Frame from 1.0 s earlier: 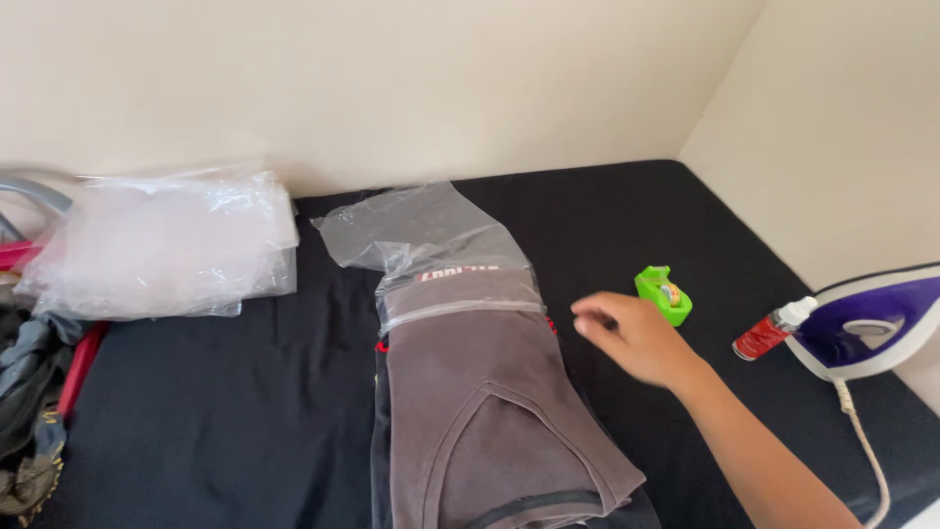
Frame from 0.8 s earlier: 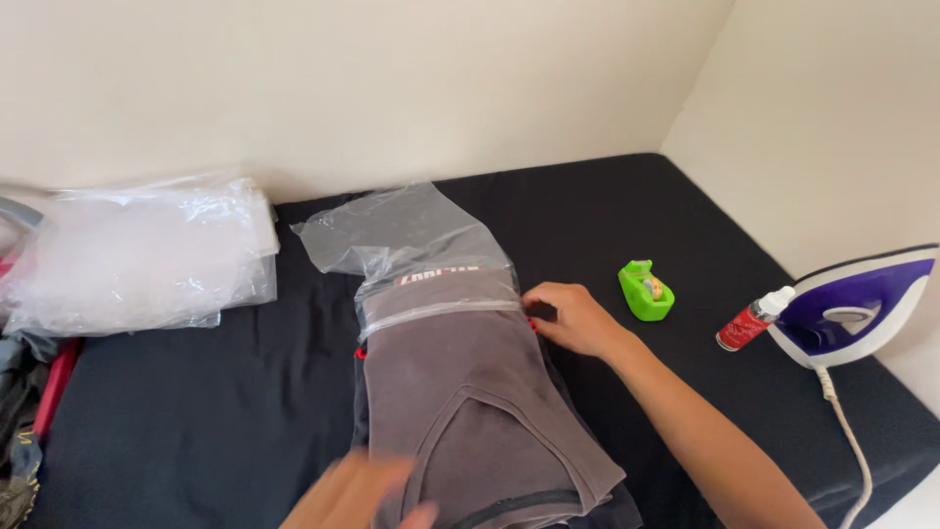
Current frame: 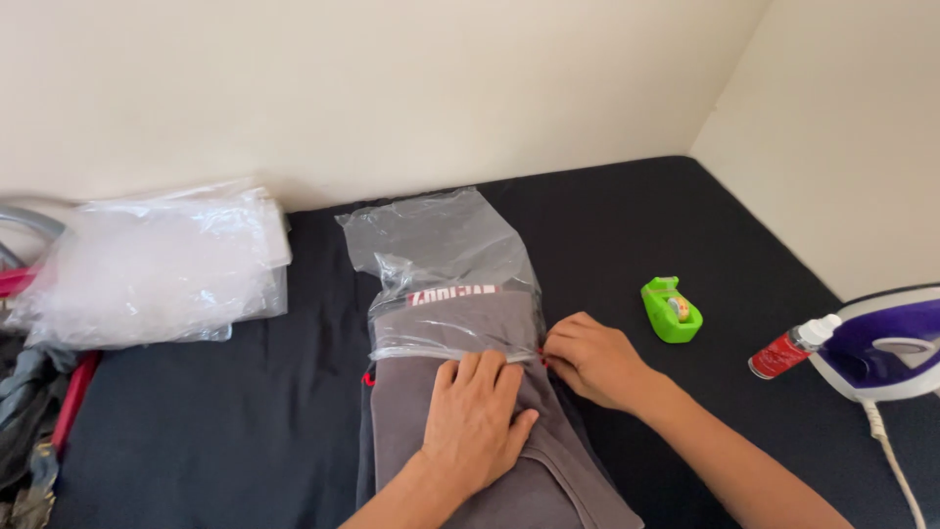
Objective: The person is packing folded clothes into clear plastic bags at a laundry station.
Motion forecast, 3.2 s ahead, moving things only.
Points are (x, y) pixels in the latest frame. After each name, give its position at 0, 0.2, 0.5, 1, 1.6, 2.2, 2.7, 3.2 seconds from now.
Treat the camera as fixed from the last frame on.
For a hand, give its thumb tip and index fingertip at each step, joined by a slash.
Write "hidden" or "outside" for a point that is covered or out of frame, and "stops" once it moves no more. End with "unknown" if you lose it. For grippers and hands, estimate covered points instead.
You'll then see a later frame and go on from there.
clear plastic bag: (444, 273) (425, 270) (432, 267) (402, 273) (416, 269) (404, 273) (419, 272) (425, 280)
stack of folded clothes with gray-brown top: (473, 419) (473, 419) (473, 419) (473, 419) (473, 419) (473, 419) (468, 395) (453, 379)
left hand: (526, 413)/(510, 376) (398, 351)/(401, 337) (362, 364)/(364, 350) (353, 391)/(349, 388) (357, 371)/(356, 358) (361, 396)/(358, 387) (364, 353)/(383, 363) (346, 359)/(381, 356)
right hand: (553, 367)/(549, 355) (525, 366)/(524, 343) (396, 392)/(405, 357) (392, 387)/(402, 352) (383, 392)/(385, 366) (392, 390)/(397, 348) (538, 303)/(533, 308) (537, 333)/(504, 326)

